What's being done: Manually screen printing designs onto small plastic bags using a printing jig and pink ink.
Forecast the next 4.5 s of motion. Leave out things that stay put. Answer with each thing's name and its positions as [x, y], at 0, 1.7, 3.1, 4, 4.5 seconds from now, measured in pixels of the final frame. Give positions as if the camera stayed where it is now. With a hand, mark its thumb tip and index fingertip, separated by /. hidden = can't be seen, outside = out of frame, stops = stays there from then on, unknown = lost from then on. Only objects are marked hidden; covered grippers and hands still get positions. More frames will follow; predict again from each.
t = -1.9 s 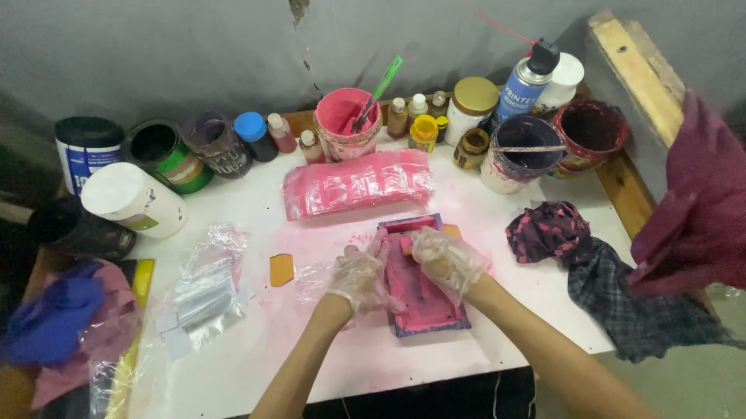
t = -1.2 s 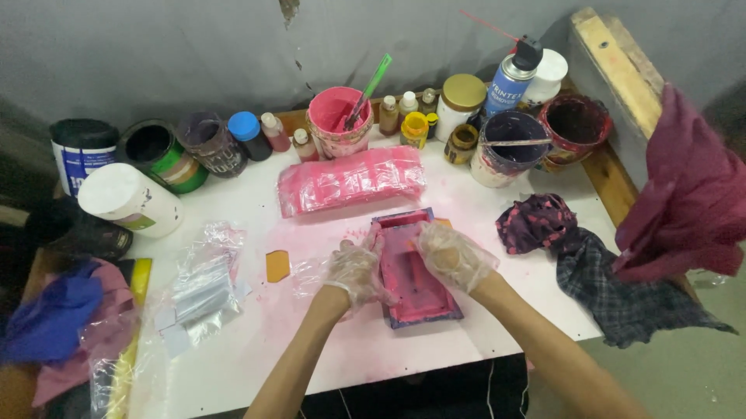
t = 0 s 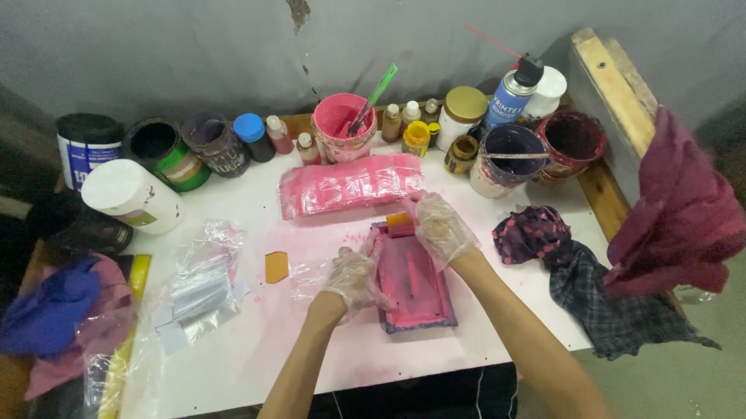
pink-inked screen printing frame: [413, 277] [388, 281] [377, 277] stops
small yellow squeegee with pink ink: [400, 222] [379, 227] stops
left hand: [396, 311]/[379, 241] [356, 300]/[349, 279] [355, 291]/[345, 284] [355, 292]/[344, 278] [360, 283]/[344, 241]
right hand: [404, 224]/[409, 217] [424, 283]/[421, 282] [404, 284]/[410, 276] [438, 273]/[446, 304] [387, 217]/[381, 211]

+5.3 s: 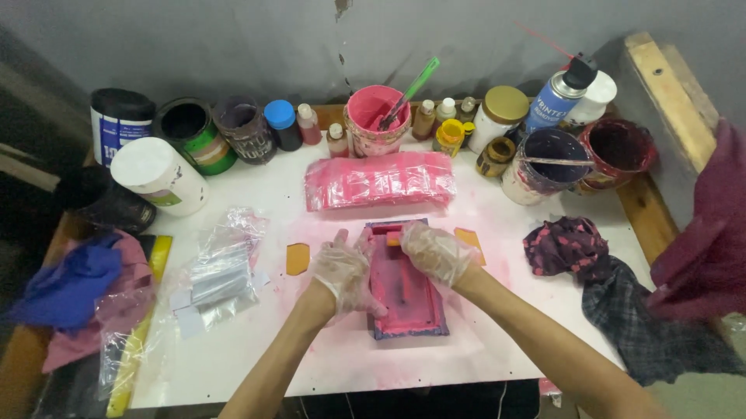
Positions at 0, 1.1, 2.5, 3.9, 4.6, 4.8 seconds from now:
small yellow squeegee with pink ink: [399, 242] [400, 273] [403, 245] [402, 291] [406, 263] [413, 311]
right hand: [406, 239]/[399, 232] [406, 283]/[400, 271] [395, 263]/[406, 253] [401, 303]/[403, 301] [392, 269]/[391, 275] [408, 307]/[406, 314]

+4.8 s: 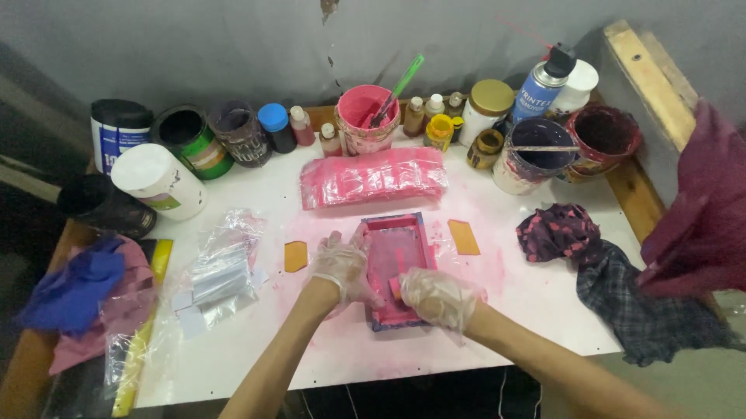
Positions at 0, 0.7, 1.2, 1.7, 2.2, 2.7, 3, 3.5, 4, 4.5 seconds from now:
pink-inked screen printing frame: [399, 270] [402, 270] [401, 268] [401, 270] [375, 266] [324, 275] [334, 274] [333, 277] [387, 261] [396, 244]
small yellow squeegee with pink ink: [400, 287] [391, 218] [403, 196] [403, 196] [403, 196] [403, 196] [403, 196] [403, 196] [406, 196] [426, 210]
left hand: [387, 311]/[367, 236] [386, 311]/[367, 234] [388, 292]/[355, 231] [392, 265]/[366, 259] [352, 263]/[335, 250] [311, 283]/[299, 265] [320, 274]/[310, 256] [318, 279]/[311, 260] [356, 254]/[347, 234] [374, 234]/[355, 219]
right hand: [402, 294]/[401, 302] [403, 207]/[398, 200] [485, 207]/[463, 192] [486, 217]/[460, 193] [489, 220]/[462, 196] [456, 235]/[456, 226] [445, 247]/[450, 240] [450, 242]/[451, 236] [415, 197]/[414, 180] [403, 228]/[407, 220]

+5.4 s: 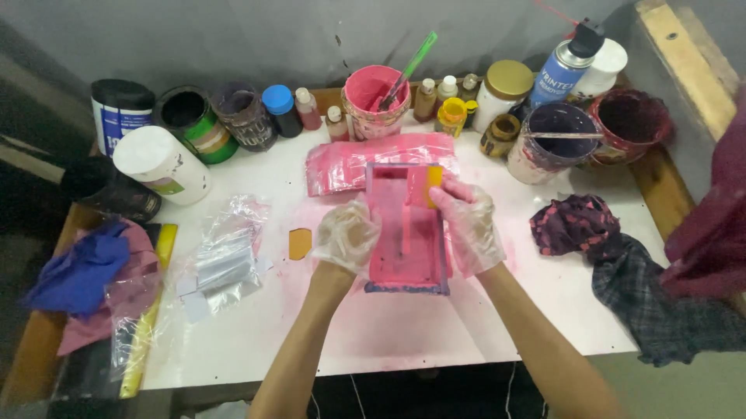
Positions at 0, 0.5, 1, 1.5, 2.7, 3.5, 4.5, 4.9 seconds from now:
pink-inked screen printing frame: [406, 229] [377, 259] [373, 257] [374, 258] [368, 256] stops
small yellow squeegee with pink ink: [425, 185] [401, 207] [415, 204] [381, 216] [366, 234] [364, 244] [369, 247] [374, 273]
left hand: [370, 222]/[356, 211] [353, 247]/[340, 237] [356, 245]/[340, 232] [344, 253]/[333, 234] [348, 309]/[340, 228] stops
right hand: [426, 186]/[439, 178] [391, 205]/[402, 200] [413, 204]/[421, 199] [378, 221]/[384, 212] [356, 238]/[357, 231] [354, 248]/[355, 242] [356, 271]/[356, 267] [379, 290]/[379, 286]

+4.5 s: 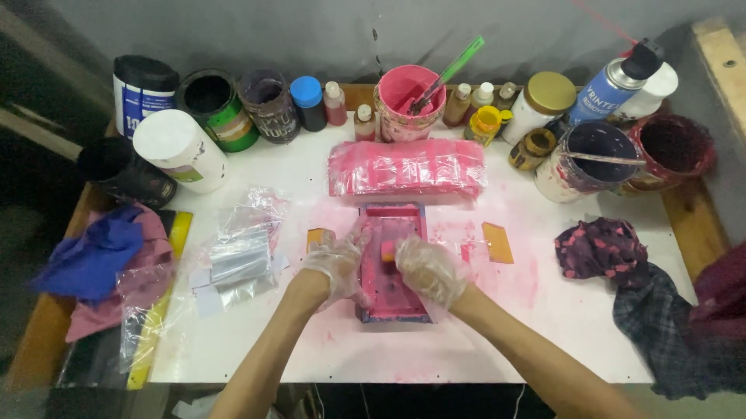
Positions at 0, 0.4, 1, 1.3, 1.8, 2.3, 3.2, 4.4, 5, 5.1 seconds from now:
small yellow squeegee with pink ink: [392, 253] [395, 281] [390, 254] [393, 303] [396, 236] [398, 304] [396, 291] [399, 302] [390, 235] [393, 249]
right hand: [378, 277]/[377, 272] [399, 298]/[399, 293] [391, 274]/[398, 269] [405, 300]/[411, 294] [388, 242]/[393, 238] [409, 294]/[411, 288] [411, 284]/[408, 278] [425, 283]/[416, 277] [401, 232]/[391, 230] [404, 248]/[393, 245]

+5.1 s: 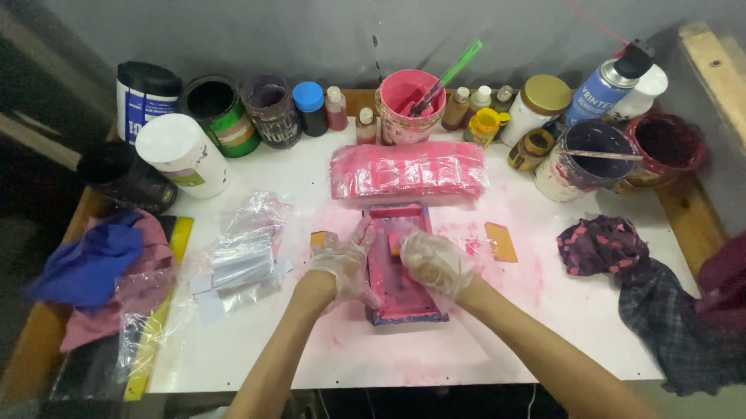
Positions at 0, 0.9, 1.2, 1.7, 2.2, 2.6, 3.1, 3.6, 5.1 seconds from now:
pink-inked screen printing frame: [402, 263] [402, 261] [402, 263] [407, 266] [407, 264] [402, 263] [383, 264] [337, 265] [394, 248]
small yellow squeegee with pink ink: [400, 246] [401, 263] [409, 276] [407, 213] [435, 204] [435, 204] [435, 204] [435, 204] [433, 232]
left hand: [382, 313]/[374, 229] [383, 310]/[375, 228] [385, 312]/[377, 228] [382, 314]/[376, 238] [376, 256]/[352, 236] [385, 258]/[365, 242] [360, 260]/[345, 244] [308, 264]/[290, 239] [375, 239]/[353, 219]
right hand: [408, 248]/[397, 246] [413, 269]/[397, 266] [423, 280]/[413, 284] [410, 191]/[406, 182] [492, 229]/[490, 221] [485, 256]/[491, 249] [487, 254]/[493, 243] [499, 241]/[497, 242] [413, 237]/[416, 226]

